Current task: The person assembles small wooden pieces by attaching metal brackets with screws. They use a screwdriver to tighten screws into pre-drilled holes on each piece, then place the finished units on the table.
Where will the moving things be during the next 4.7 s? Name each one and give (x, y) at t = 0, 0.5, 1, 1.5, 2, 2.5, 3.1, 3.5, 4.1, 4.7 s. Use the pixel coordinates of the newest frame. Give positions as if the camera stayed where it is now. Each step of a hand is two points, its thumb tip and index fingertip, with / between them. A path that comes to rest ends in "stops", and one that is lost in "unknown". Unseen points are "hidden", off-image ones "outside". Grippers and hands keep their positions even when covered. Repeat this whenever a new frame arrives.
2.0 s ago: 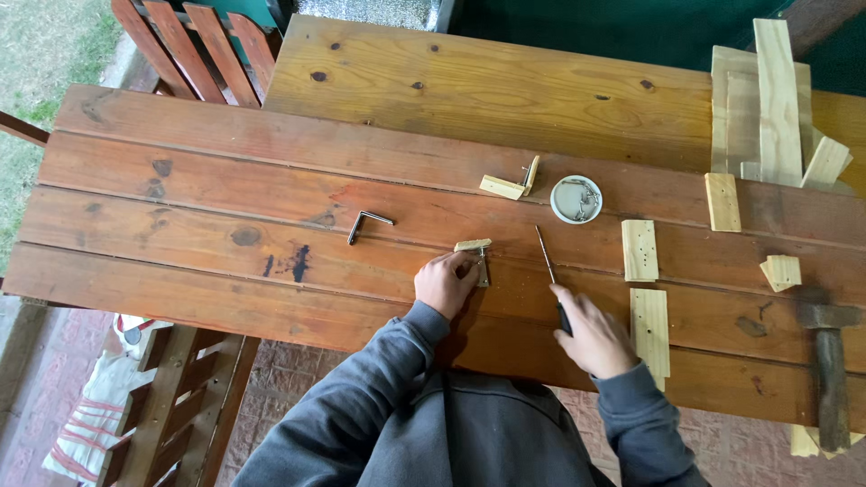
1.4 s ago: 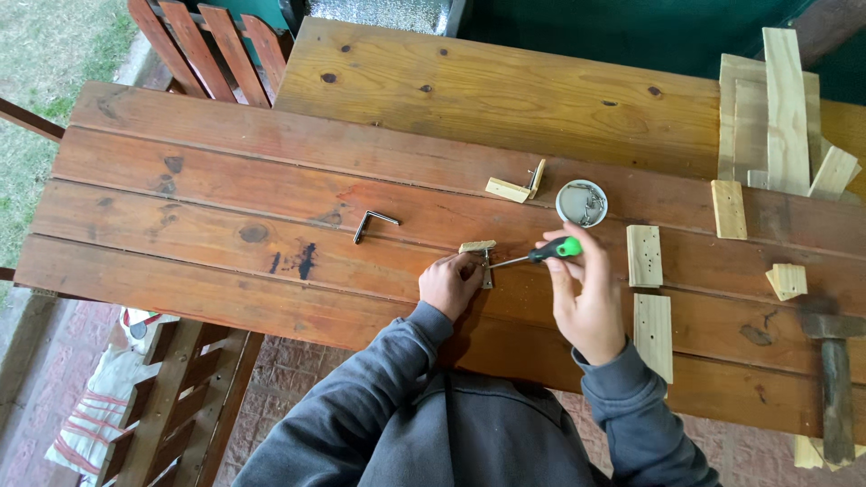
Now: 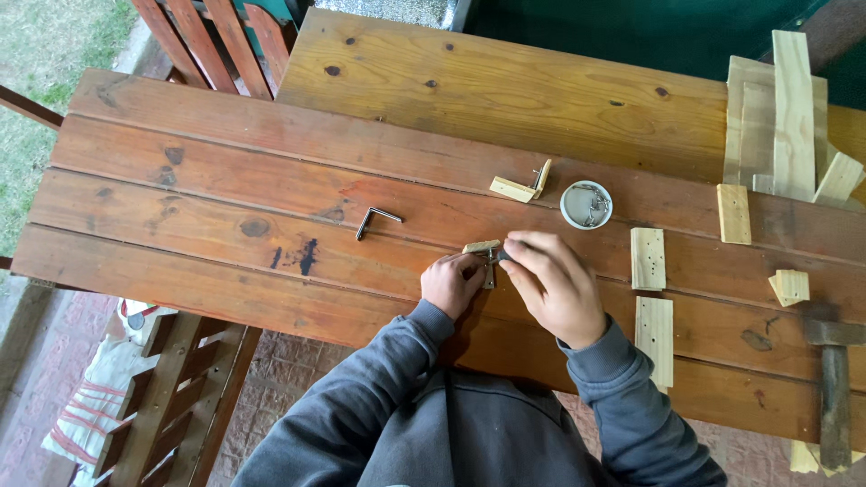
screwdriver with black and green handle: (502, 254) (503, 261) (520, 249) (520, 248) (517, 252) (523, 249) (506, 247) (512, 241) stops
right hand: (501, 261)/(500, 240) (503, 268)/(504, 250) (529, 255)/(533, 230) (525, 254)/(536, 231) (521, 258)/(534, 231) (519, 250)/(548, 236) (513, 251)/(510, 231) (498, 247)/(518, 228) (502, 237)/(508, 218) (515, 237)/(510, 215)

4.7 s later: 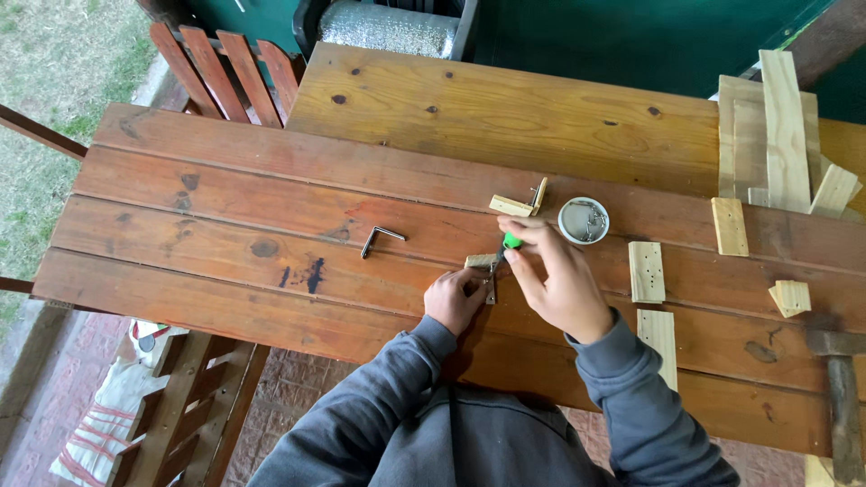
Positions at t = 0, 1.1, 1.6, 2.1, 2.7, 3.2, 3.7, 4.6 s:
right hand: (511, 249)/(506, 228) (510, 245)/(515, 229) (507, 244)/(500, 218) (500, 256)/(525, 243) (514, 246)/(524, 229) (518, 241)/(515, 221) (507, 248)/(525, 222) (521, 235)/(514, 209)

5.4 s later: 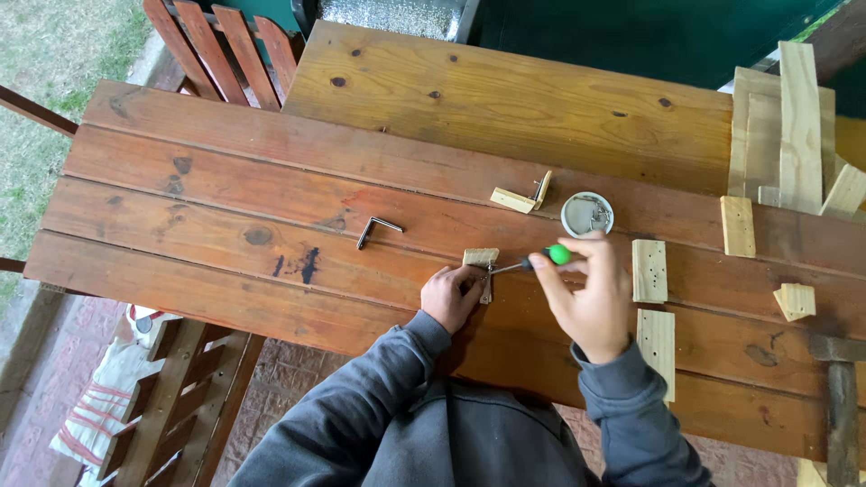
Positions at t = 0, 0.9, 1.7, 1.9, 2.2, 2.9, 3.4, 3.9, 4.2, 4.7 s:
screwdriver with black and green handle: (529, 262) (556, 305) (564, 298) stops
left hand: (481, 284)/(478, 278) (482, 284)/(482, 273) (485, 293)/(477, 277) (484, 305)/(482, 284) (485, 301)/(484, 289) stops
right hand: (537, 261)/(565, 240) (559, 345)/(570, 322) (591, 220)/(591, 217) (593, 218)/(592, 215) (596, 218)/(593, 214) (588, 213)/(586, 207) (497, 296)/(491, 292) (488, 293)/(489, 288) (490, 295)/(492, 290) (549, 303)/(573, 280)

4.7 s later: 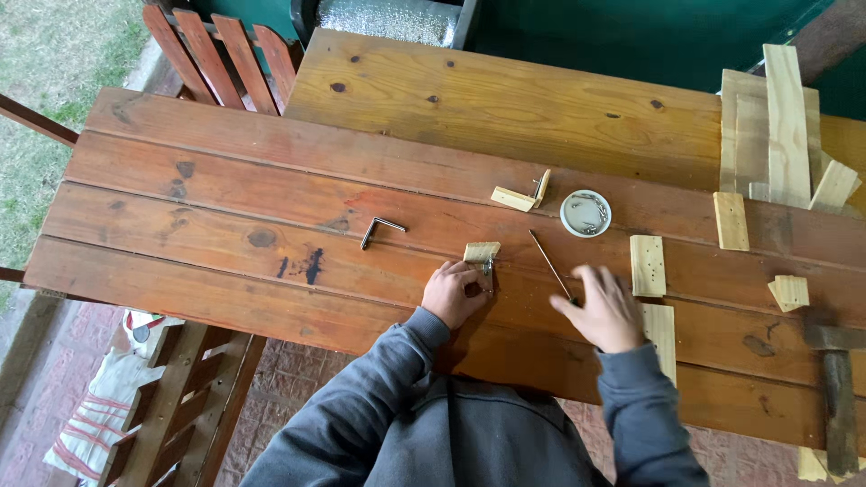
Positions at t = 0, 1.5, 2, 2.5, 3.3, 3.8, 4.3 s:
screwdriver with black and green handle: (564, 288) (511, 293) (505, 282) (500, 286) (506, 282) (509, 278) (521, 284)
right hand: (551, 298)/(574, 276) (514, 301)/(521, 281) (517, 289)/(506, 263) (504, 295)/(497, 277) (496, 287)/(508, 275) (519, 284)/(519, 268) (511, 284)/(541, 273)

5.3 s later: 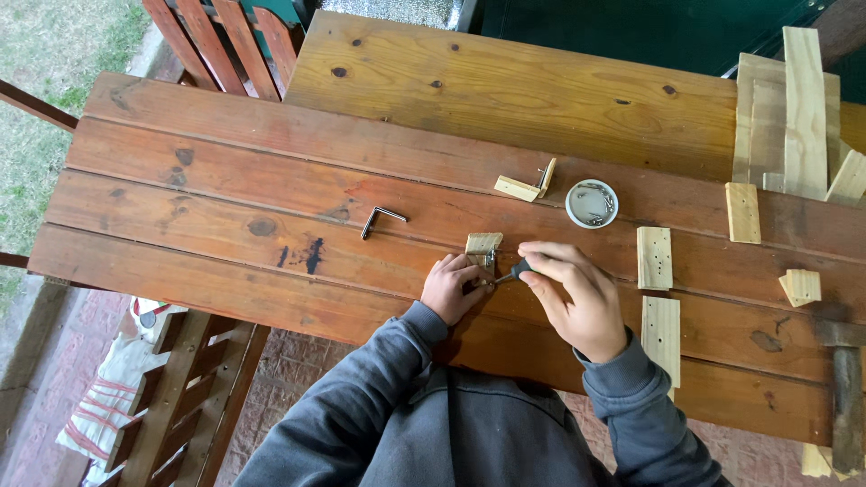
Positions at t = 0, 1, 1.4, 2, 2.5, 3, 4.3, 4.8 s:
screwdriver with black and green handle: (516, 272) (514, 279) (521, 273) (528, 280) (586, 253) (578, 278) (583, 270) (583, 270)
L-shaped wooden assembly with metal bracket: (483, 254) (483, 255) (483, 253) (484, 254) (477, 254) (481, 254) (481, 241) (480, 165)
left hand: (492, 290)/(489, 279) (494, 290)/(482, 283) (492, 290)/(486, 282) (495, 290)/(491, 279) (492, 291)/(491, 282) (494, 293)/(490, 286) (460, 258)/(457, 253) (467, 178)/(468, 163)
right hand: (522, 273)/(525, 254) (510, 284)/(516, 271) (511, 274)/(524, 260) (507, 278)/(540, 269) (598, 267)/(629, 261) (585, 307)/(599, 293) (502, 249)/(483, 244) (537, 271)/(521, 267)

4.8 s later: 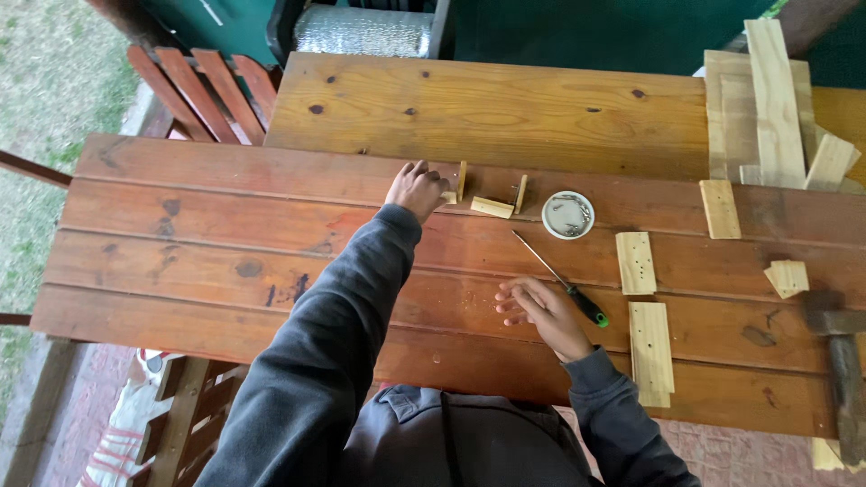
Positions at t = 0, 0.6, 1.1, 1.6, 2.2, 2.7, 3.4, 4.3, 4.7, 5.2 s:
small wooden block with drilled holes: (636, 262) (636, 262) (635, 260) (490, 300) (466, 306) (453, 307) stops
metal L-bracket: (358, 242) (358, 242) (358, 242) (358, 242) (359, 245) (447, 273) (463, 275) (467, 282) stops
left hand: (445, 201)/(444, 186) (461, 211)/(460, 188) (419, 308)/(423, 290) (390, 280)/(383, 261) (357, 241)/(350, 237) (445, 269)/(444, 260) (465, 273)/(457, 267) (463, 289)/(458, 276) stops
right hand: (515, 289)/(501, 286) (544, 289)/(534, 284) (616, 278)/(645, 274) (505, 317)/(506, 300) (478, 321)/(480, 302) (467, 332)/(463, 314) (465, 331)/(464, 308) (465, 332)/(462, 308) (527, 253)/(525, 250) (555, 209)/(556, 203)

